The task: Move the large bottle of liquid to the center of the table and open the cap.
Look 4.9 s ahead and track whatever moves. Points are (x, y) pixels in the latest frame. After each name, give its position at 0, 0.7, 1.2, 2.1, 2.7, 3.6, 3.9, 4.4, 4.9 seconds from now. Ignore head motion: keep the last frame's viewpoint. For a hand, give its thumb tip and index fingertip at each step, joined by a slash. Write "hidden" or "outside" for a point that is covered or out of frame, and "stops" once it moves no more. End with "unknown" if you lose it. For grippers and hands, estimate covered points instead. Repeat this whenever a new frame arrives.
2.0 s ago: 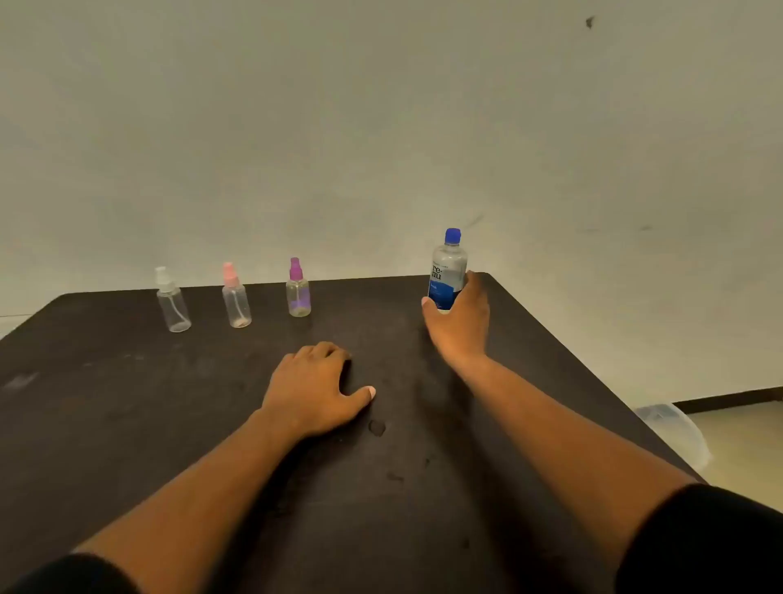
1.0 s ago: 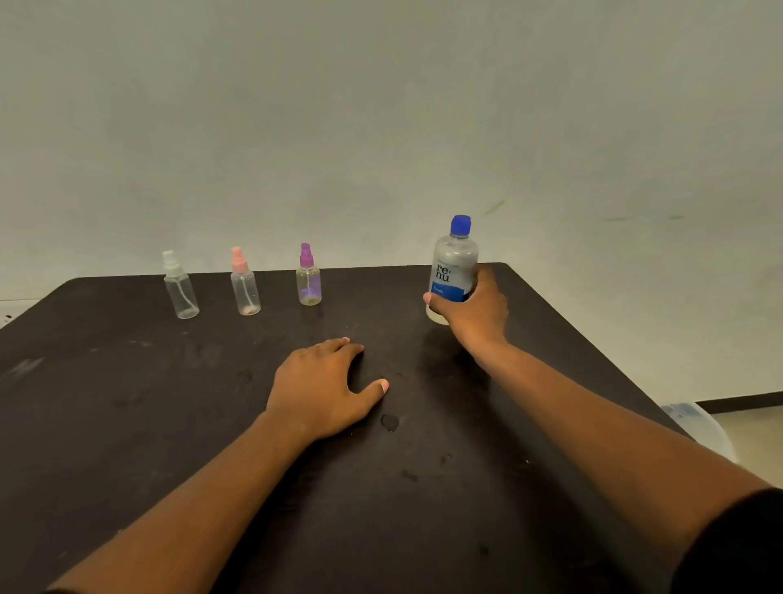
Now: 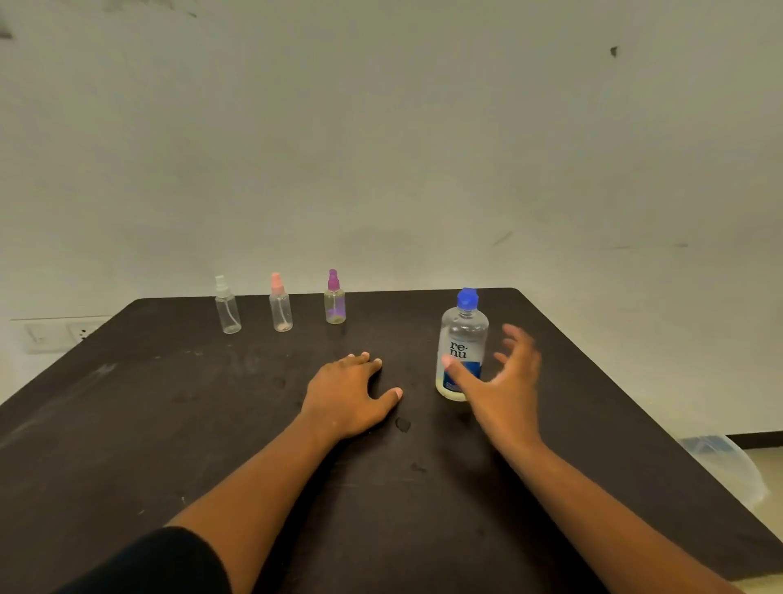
small bottle with purple label: (335, 306) (335, 306) (338, 304) (347, 372) stops
purple spray nozzle: (333, 279) (333, 279) (337, 282) (347, 339) stops
small clear bottle with pinkish bottom: (281, 312) (281, 312) (281, 312) (281, 312) (281, 312) (266, 318) (258, 365) (272, 385) (269, 386)
pink spray nozzle: (276, 283) (276, 283) (276, 283) (276, 283) (276, 283) (265, 294) (259, 333) (269, 351) (268, 350)
small clear bottle: (229, 314) (229, 314) (229, 314) (229, 314) (229, 314) (222, 323) (232, 363) (220, 386) (221, 385)
white spray nozzle: (221, 285) (221, 285) (221, 285) (221, 285) (221, 285) (218, 291) (225, 327) (210, 348) (213, 347)
left hand: (402, 387)/(380, 354) (341, 332)/(346, 323) (349, 305)/(334, 307) (358, 381)/(348, 360) (228, 309)/(224, 313) (218, 286)/(221, 279) (225, 320)/(233, 309) (208, 340)/(220, 331) (216, 350)/(223, 327)
right hand: (446, 361)/(500, 326) (346, 378)/(355, 368) (361, 364)/(365, 344) (351, 355)/(361, 339) (304, 305)/(305, 283) (274, 284)/(264, 282) (261, 323)/(251, 319) (274, 338)/(262, 336) (269, 337)/(265, 325)

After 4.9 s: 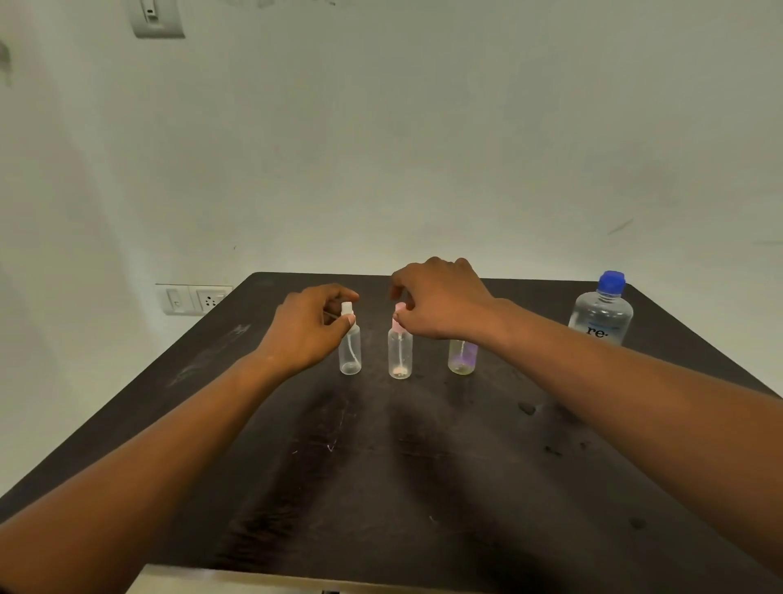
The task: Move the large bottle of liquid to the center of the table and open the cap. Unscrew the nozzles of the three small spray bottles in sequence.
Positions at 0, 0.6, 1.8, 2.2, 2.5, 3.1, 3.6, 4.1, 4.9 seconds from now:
large clear renu bottle with blue label: (599, 323) (599, 323) (594, 339) (598, 339) stops
blue bottle cap: (612, 283) (612, 283) (613, 284) (617, 284) (617, 282) (661, 344) (642, 393) stops
purple spray nozzle: (469, 316) (469, 316) (469, 316) (469, 316) (469, 316) (469, 316) (469, 316) (475, 316) (486, 316)
left hand: (351, 315)/(355, 295) (445, 290)/(448, 263) (612, 356)/(581, 311) (614, 354)/(583, 312) (620, 355)/(586, 311) (620, 351)/(579, 307) (608, 343)/(556, 296) (485, 292)/(487, 272) (490, 347)/(482, 331)
right hand: (402, 305)/(395, 295) (507, 283)/(504, 267) (596, 284)/(611, 269) (602, 282)/(611, 271) (615, 287)/(616, 270) (651, 349)/(648, 329) (633, 385)/(645, 354) (531, 323)/(528, 303) (471, 325)/(479, 320)

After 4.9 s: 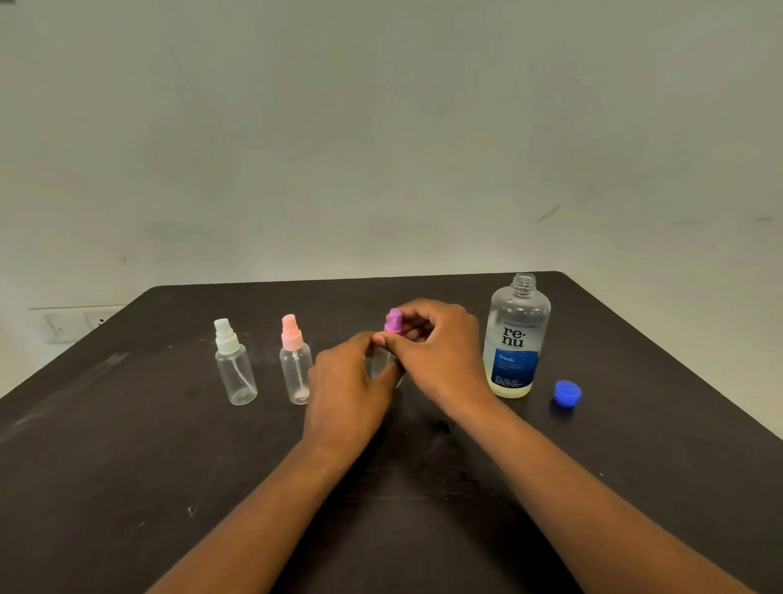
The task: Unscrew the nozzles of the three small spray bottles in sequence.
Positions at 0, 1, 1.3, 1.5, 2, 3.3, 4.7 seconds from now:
purple spray nozzle: (393, 321) (389, 325) (391, 323) (389, 323) (392, 313) (403, 385) hidden
small clear bottle with pinkish bottom: (296, 374) (296, 374) (296, 374) (296, 374) (296, 374) hidden (321, 386)
pink spray nozzle: (291, 332) (291, 332) (291, 332) (291, 332) (291, 332) (291, 332) (346, 353)
left hand: (399, 357)/(391, 338) (391, 361)/(383, 346) (392, 357)/(384, 342) (381, 365)/(385, 347) (399, 353)/(384, 341) (365, 339)/(350, 274) (347, 387)/(334, 356)
right hand: (376, 332)/(385, 326) (386, 340)/(388, 306) (379, 332)/(393, 298) (373, 340)/(384, 293) (391, 330)/(396, 297) (379, 403)/(407, 363) (316, 364)/(342, 356)

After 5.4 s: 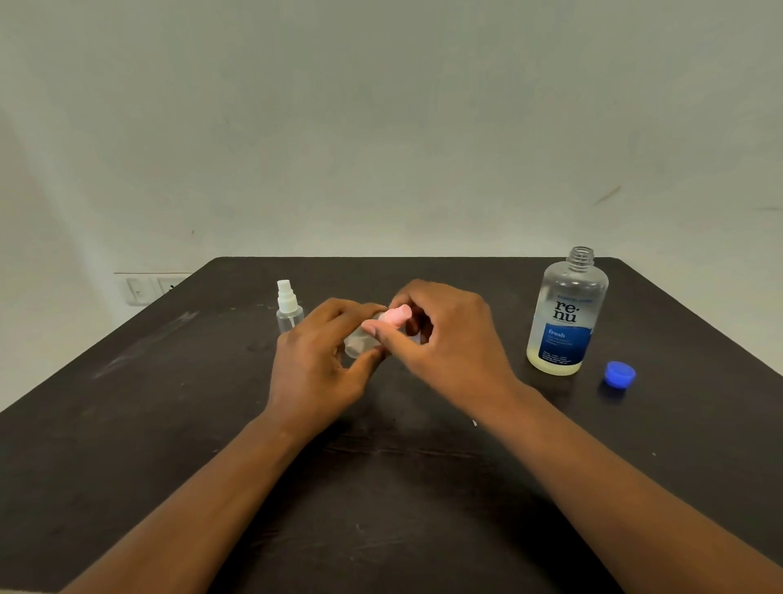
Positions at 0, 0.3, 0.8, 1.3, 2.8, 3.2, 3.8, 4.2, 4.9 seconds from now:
small clear bottle with pinkish bottom: (361, 342) (360, 341) (370, 336) (359, 330) (355, 298) stops
pink spray nozzle: (395, 317) (391, 314) (394, 304) (430, 266) (371, 373) (376, 376) (382, 380) stops
small clear bottle: (289, 320) (289, 320) (289, 320) (289, 320) (289, 320) (281, 321) (334, 346) (344, 359) (343, 350)
white spray nozzle: (286, 295) (286, 295) (286, 295) (286, 295) (286, 295) (285, 296) (369, 321) (395, 325) (404, 313)
left hand: (383, 346)/(378, 312) (383, 340)/(373, 314) (392, 341)/(378, 311) (377, 325)/(354, 300) (310, 301)/(272, 284) (300, 317)/(288, 295) (368, 344)/(364, 310) (382, 355)/(374, 309) (383, 342)/(373, 309)
right hand: (368, 322)/(393, 312) (382, 332)/(382, 292) (394, 309)/(388, 282) (430, 273)/(450, 241) (351, 371)/(369, 349) (366, 359)/(378, 344) (383, 297)/(381, 300) (366, 322)/(395, 332) (377, 305)/(394, 327)

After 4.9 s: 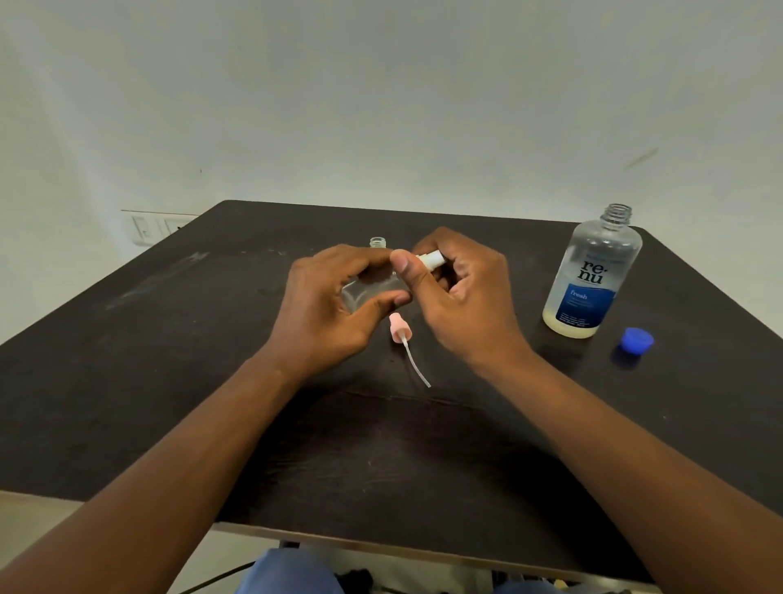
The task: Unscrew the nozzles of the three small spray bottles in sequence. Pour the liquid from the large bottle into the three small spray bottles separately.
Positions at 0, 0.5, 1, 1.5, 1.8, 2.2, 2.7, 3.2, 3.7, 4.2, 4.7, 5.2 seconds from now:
small clear bottle: (369, 289) (364, 284) (370, 286) (364, 284) (362, 284) (341, 269) (330, 269) (330, 276) (327, 269) (330, 277) stops
white spray nozzle: (428, 261) (430, 261) (433, 262) (427, 257) (422, 255) (449, 234) (417, 246) (350, 299) (325, 319) (313, 325) stops
left hand: (404, 290)/(394, 256) (395, 282)/(388, 250) (401, 290)/(392, 258) (396, 284)/(387, 254) (392, 284)/(387, 251) (364, 256)/(361, 241) (335, 252)/(328, 239) (334, 257)/(326, 247) (324, 255)/(321, 247) (310, 238)/(304, 233) (285, 227)/(307, 238) (298, 229)/(297, 212)
right hand: (400, 251)/(416, 276) (406, 274)/(400, 265) (404, 246)/(415, 265) (399, 250)/(412, 248) (404, 254)/(407, 252) (440, 246)/(436, 224) (403, 263)/(423, 219) (333, 300)/(339, 281) (311, 317)/(323, 294) (318, 294)/(345, 281) (491, 230)/(498, 225) (619, 179)/(651, 160)

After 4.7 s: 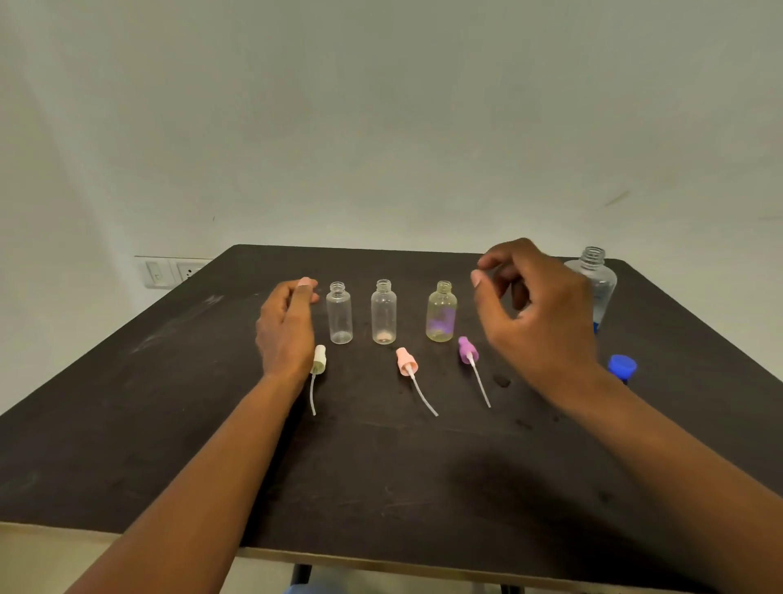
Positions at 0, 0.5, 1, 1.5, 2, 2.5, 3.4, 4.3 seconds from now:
large clear renu bottle with blue label: (597, 291) (597, 291) (597, 291) (579, 305) (565, 287) (567, 271) (552, 280) (553, 278)
small bottle with purple label: (442, 314) (442, 314) (442, 314) (448, 301) (475, 293) (510, 319) stops
left hand: (302, 275)/(320, 282) (314, 276)/(312, 261) (480, 282)/(458, 251) (461, 299)/(438, 310) (492, 286)/(465, 261) (526, 314)/(511, 291) stops
right hand: (483, 274)/(489, 270) (588, 228)/(614, 211) (570, 290)/(583, 270) (552, 295)/(570, 277) (531, 282)/(564, 258) (526, 288)/(562, 250) (516, 300)/(546, 251) (525, 301)/(553, 250)

